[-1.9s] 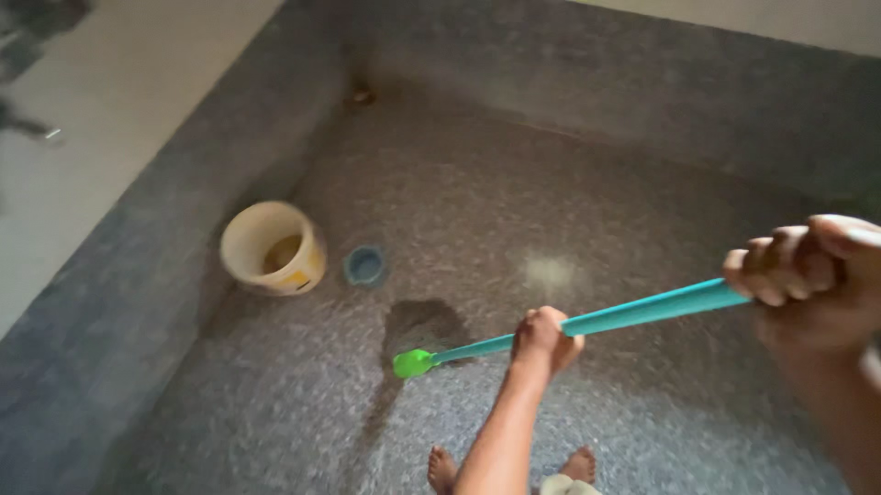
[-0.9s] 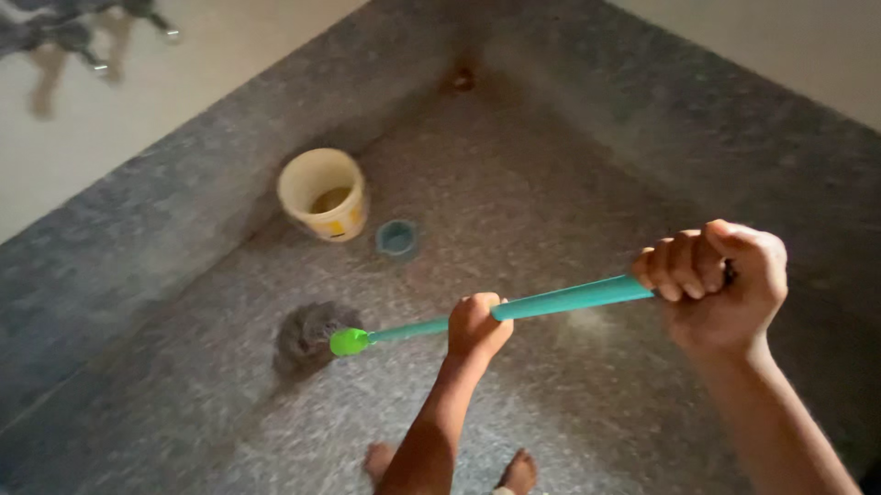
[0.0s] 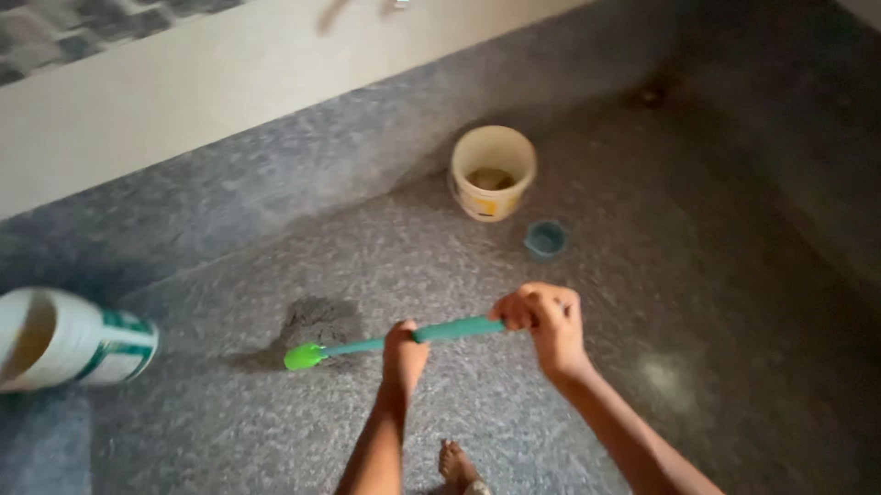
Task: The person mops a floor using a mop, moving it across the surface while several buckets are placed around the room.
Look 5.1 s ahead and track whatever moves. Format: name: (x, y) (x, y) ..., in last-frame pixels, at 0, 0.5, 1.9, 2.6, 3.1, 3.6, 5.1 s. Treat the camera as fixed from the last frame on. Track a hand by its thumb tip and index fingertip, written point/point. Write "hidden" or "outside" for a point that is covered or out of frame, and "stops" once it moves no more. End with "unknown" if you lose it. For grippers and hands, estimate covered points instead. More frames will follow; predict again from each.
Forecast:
string mop with teal handle: (374, 344) (327, 349) (212, 452) (394, 320) (509, 256) (353, 331) (501, 316)
left hand: (419, 335)/(416, 337) (389, 332)/(379, 342) (288, 406)/(286, 408) (467, 276)/(419, 246) (566, 218)/(562, 228) (435, 271)/(434, 280) (560, 279)/(552, 289)
right hand: (536, 292)/(536, 324) (456, 288)/(476, 324) (288, 340)/(316, 373) (528, 169)/(563, 205) (735, 43)/(755, 91) (494, 142)/(515, 185) (727, 146)/(743, 191)

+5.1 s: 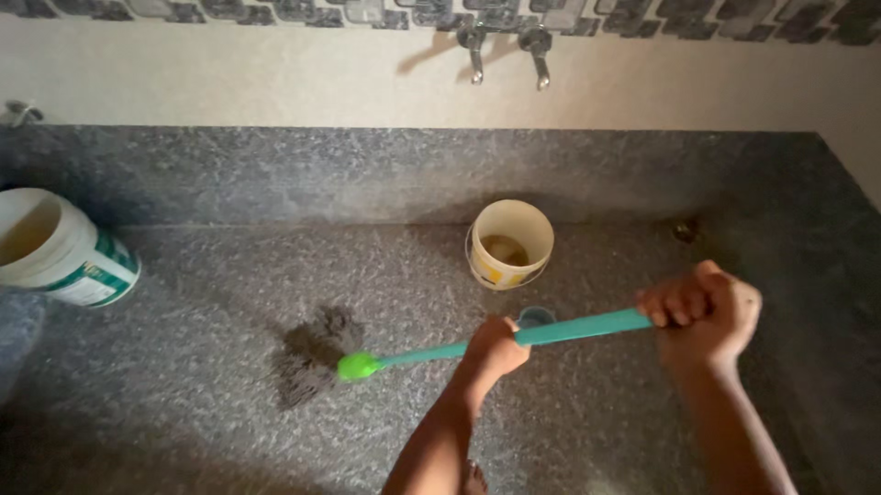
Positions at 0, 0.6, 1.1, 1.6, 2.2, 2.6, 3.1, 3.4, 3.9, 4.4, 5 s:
string mop with teal handle: (454, 351) (241, 364) (108, 378) (337, 343) (543, 345) (420, 356) (201, 382) (169, 387) (360, 351) (489, 337) (264, 355)
left hand: (526, 339)/(517, 346) (320, 359)/(315, 353) (221, 373)/(211, 367) (425, 322)/(411, 295) (611, 313)/(600, 322) (506, 321)/(498, 329) (306, 358)/(305, 356) (273, 368)/(255, 355) (438, 334)/(386, 290) (557, 325)/(546, 334) (353, 346)/(355, 347)
right hand: (706, 275)/(708, 322) (394, 307)/(394, 339) (214, 319)/(232, 356) (477, 254)/(491, 300) (851, 225)/(855, 285) (649, 229)/(657, 277) (345, 307)/(346, 344) (274, 327)/(291, 361) (505, 279)/(527, 327) (759, 276)/(758, 341) (424, 308)/(426, 343)

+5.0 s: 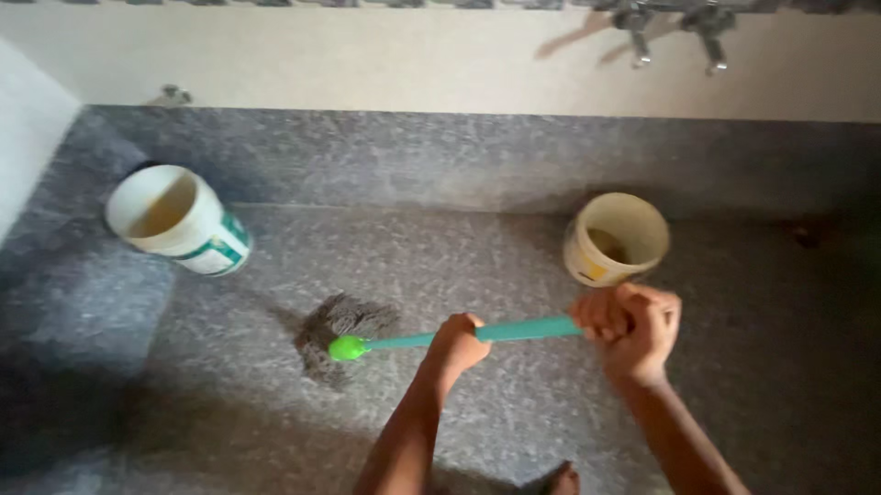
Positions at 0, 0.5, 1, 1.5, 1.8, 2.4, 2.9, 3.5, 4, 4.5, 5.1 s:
string mop with teal handle: (423, 340) (331, 332) (554, 331) (708, 335) (596, 344) (323, 347) (455, 361) (653, 369) (452, 378) (344, 386) (596, 378)
left hand: (485, 335)/(483, 335) (392, 352)/(356, 313) (594, 356)/(564, 306) (735, 315)/(720, 321) (631, 327)/(623, 333) (387, 361)/(364, 331) (496, 344)/(496, 322) (702, 349)/(687, 355) (500, 366)/(498, 365) (400, 385)/(382, 365) (638, 356)/(635, 359)
right hand: (631, 296)/(629, 332) (443, 281)/(427, 307) (786, 254)/(790, 305) outside outside (459, 309)/(454, 344) (673, 313)/(684, 359) outside (672, 320)/(667, 360) (490, 349)/(494, 389) outside

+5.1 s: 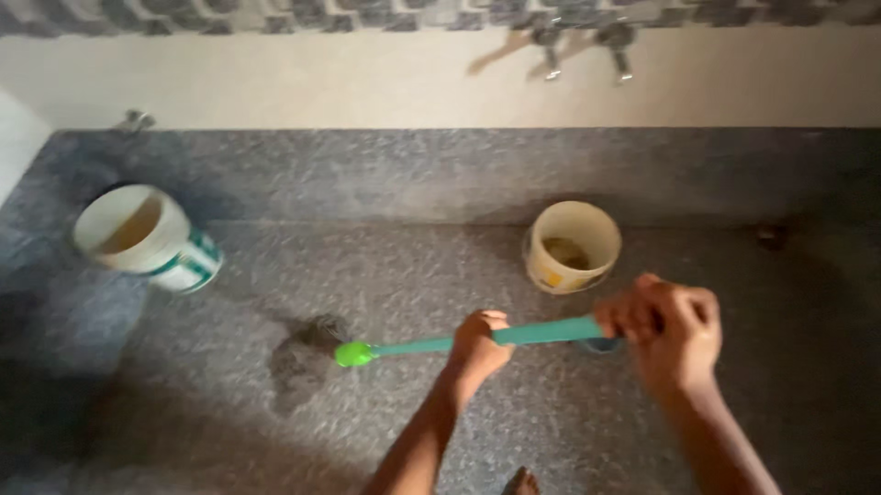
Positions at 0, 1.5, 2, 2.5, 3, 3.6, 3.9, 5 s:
string mop with teal handle: (440, 344) (233, 345) (427, 348) (512, 352) (331, 342) (230, 347) (362, 336) (357, 353)
left hand: (508, 333)/(507, 336) (322, 349)/(305, 331) (490, 336)/(492, 337) (576, 342)/(564, 351) (397, 345)/(391, 335) (312, 360)/(269, 326) (410, 328)/(406, 315) (434, 343)/(432, 349)
right hand: (653, 277)/(656, 329) (343, 292)/(352, 334) (590, 309)/(615, 340) (765, 285)/(762, 322) (475, 286)/(474, 316) (306, 287)/(323, 318) (489, 268)/(504, 310) (523, 291)/(525, 329)

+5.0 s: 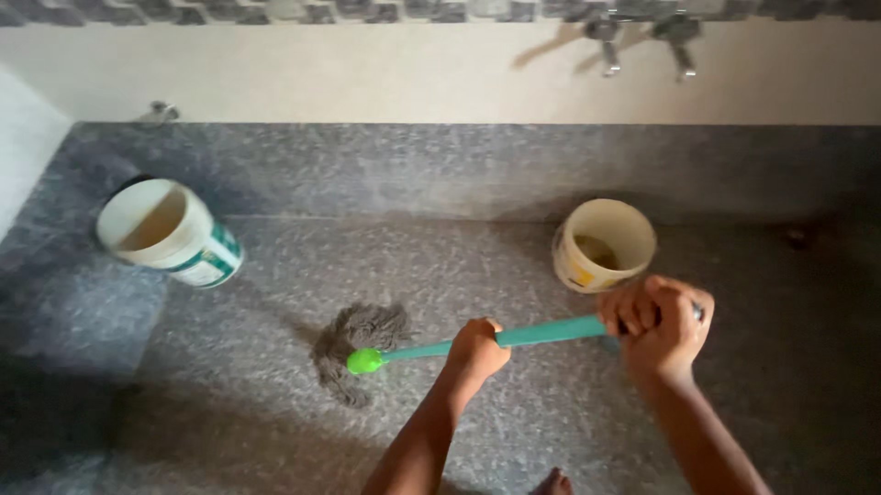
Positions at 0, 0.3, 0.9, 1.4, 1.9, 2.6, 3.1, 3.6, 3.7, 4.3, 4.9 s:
string mop with teal handle: (440, 349) (338, 345) (386, 350) (624, 364) (522, 356) (315, 355) (483, 379) (600, 390) (580, 387) (328, 371) (396, 360)
left hand: (503, 338)/(499, 344) (408, 349)/(396, 339) (428, 336)/(426, 335) (677, 342)/(659, 340) (579, 349)/(574, 353) (387, 351)/(367, 334) (528, 352)/(520, 358) (648, 370)/(633, 377) (627, 366)/(614, 373) (396, 366)/(385, 361) (444, 345)/(443, 334)
right hand: (656, 285)/(659, 325) (488, 302)/(487, 333) (509, 307)/(535, 335) outside (773, 312)/(776, 346) (431, 306)/(446, 339) (673, 328)/(693, 373) outside (880, 352)/outside (462, 331)/(468, 363) (558, 303)/(572, 343)

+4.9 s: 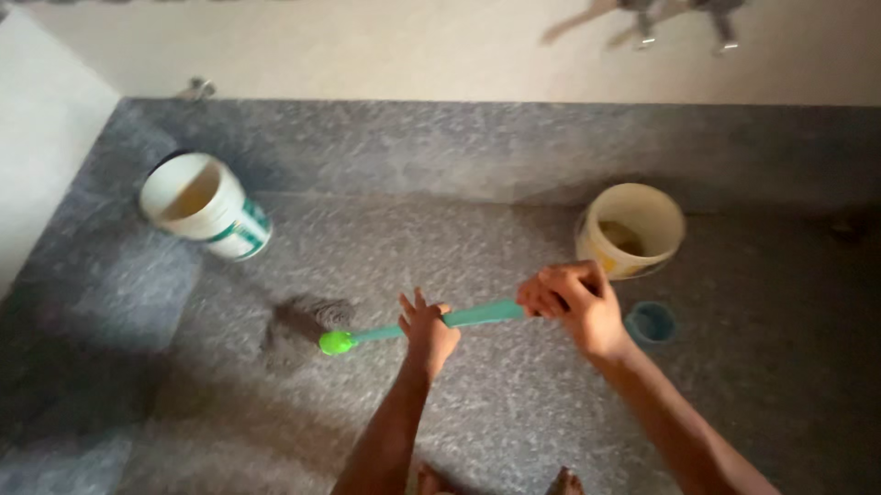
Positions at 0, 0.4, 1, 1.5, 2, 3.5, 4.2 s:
string mop with teal handle: (394, 330) (606, 365) (501, 350) (311, 331) (394, 362) (333, 346) (503, 343)
left hand: (446, 322)/(445, 312) (661, 342)/(654, 346) (567, 339)/(554, 345) (386, 351)/(370, 330) (445, 340)/(443, 342) (398, 366)/(380, 332) (548, 356)/(535, 308)
right hand: (547, 270)/(561, 311) outside (758, 298)/(758, 342) (431, 297)/(432, 326) (553, 318)/(569, 363) (461, 318)/(454, 351) (712, 309)/(711, 360)

